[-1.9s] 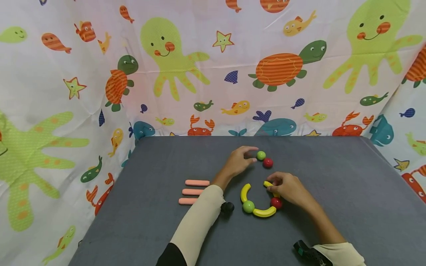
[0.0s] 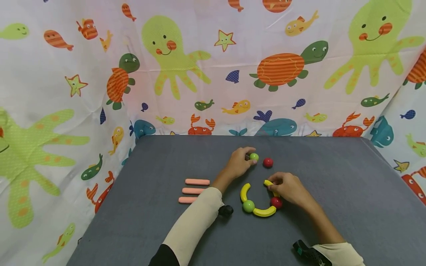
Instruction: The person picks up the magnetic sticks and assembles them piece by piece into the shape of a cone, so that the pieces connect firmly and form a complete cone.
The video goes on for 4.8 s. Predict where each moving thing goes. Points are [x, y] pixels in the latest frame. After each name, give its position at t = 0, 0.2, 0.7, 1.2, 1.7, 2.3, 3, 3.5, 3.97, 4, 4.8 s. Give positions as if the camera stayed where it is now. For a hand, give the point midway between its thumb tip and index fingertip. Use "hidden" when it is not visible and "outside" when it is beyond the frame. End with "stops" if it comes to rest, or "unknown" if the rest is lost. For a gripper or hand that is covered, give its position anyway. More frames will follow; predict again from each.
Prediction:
green magnetic ball: [254, 157] [252, 159] [252, 166] [251, 174] [254, 178] [256, 180] stops
left hand: [257, 155] [256, 157] [256, 164] [256, 174] [259, 177] [259, 179] [252, 183] stops

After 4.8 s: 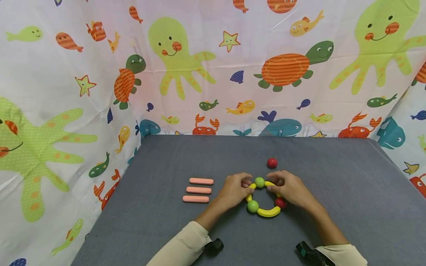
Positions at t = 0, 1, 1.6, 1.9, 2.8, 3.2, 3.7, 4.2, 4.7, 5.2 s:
yellow magnetic ring with balls: [265, 199] [266, 201] [266, 199] [266, 198] [268, 195] [268, 191] [266, 190] [264, 190] stops
green magnetic ball: [260, 183] [264, 184] [271, 185] [273, 185] [280, 187] [281, 186] [281, 187] [279, 190] stops
pink magnetic stick: [196, 199] [196, 199] [196, 199] [197, 199] [199, 202] [209, 188] [225, 182] [234, 175] [244, 170] [252, 164]
left hand: [254, 182] [234, 192] [206, 192] [202, 195] [202, 199] [212, 188] [229, 184] [237, 178] [248, 173] [254, 167]
right hand: [267, 181] [263, 184] [269, 182] [271, 183] [276, 186] [276, 185] [277, 185] [277, 188] [277, 189] [275, 191]

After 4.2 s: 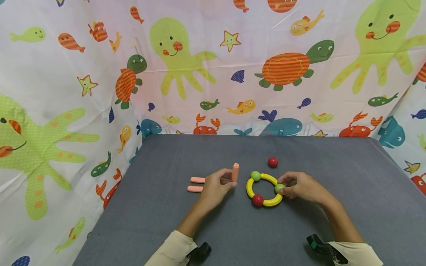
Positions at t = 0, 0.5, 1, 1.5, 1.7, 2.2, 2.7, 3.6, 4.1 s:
pink magnetic stick: [235, 174] [245, 169] [252, 163] [260, 164] [260, 165] [260, 165] [261, 165] [261, 164] [268, 163]
left hand: [238, 178] [248, 173] [255, 166] [262, 166] [262, 167] [257, 170] [236, 178] [208, 184] [205, 190]

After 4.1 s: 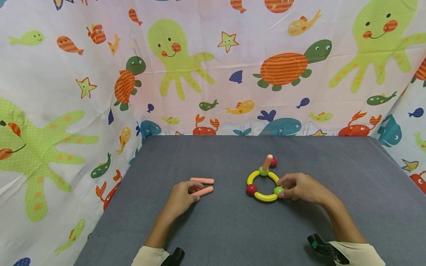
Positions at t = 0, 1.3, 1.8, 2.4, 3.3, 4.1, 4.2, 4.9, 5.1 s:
yellow magnetic ring with balls: [264, 186] [256, 185] [256, 184] [256, 184] [257, 185] [258, 186] [258, 186] [255, 184] [254, 184]
green magnetic ball: [279, 191] [262, 197] [261, 197] [261, 197] [262, 198] [249, 196] [248, 194] hidden hidden
pink magnetic stick: [267, 163] [267, 166] [266, 166] [266, 166] [270, 166] [273, 177] [273, 178] [261, 183] [260, 183]
pink magnetic stick: [202, 192] [231, 172] [242, 167] [243, 167] [245, 168] [253, 164] [255, 164] [264, 164] [263, 164]
left hand: [204, 191] [235, 176] [245, 169] [246, 172] [246, 176] [252, 170] [254, 169] [264, 168] [264, 168]
right hand: [278, 190] [265, 195] [264, 196] [264, 195] [267, 175] [274, 187] [273, 188] [263, 195] [261, 196]

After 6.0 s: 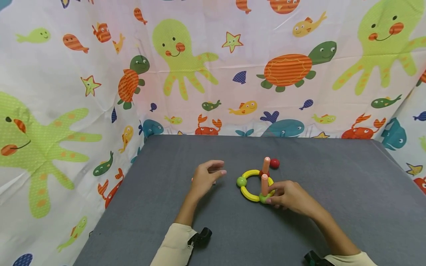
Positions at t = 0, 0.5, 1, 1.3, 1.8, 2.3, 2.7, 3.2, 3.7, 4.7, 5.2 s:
pink magnetic stick: [204, 181] [204, 181] [205, 181] [206, 179] [217, 172] [235, 171] [240, 172] [240, 173] stops
left hand: [226, 166] [211, 169] [206, 180] [205, 179] [219, 176] [238, 175] [243, 175] stops
right hand: [265, 197] [265, 197] [266, 197] [265, 198] [266, 198] [265, 198] [264, 198] [264, 199] [265, 198] [275, 160] [273, 164]

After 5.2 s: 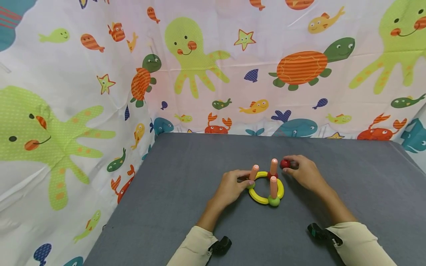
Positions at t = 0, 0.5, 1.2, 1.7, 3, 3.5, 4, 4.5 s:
red magnetic ball: [286, 164] [287, 169] [285, 165] [286, 160] [274, 159] [269, 162] [267, 164] [267, 165]
right hand: [284, 164] [286, 166] [284, 165] [286, 159] [275, 159] [271, 163] stops

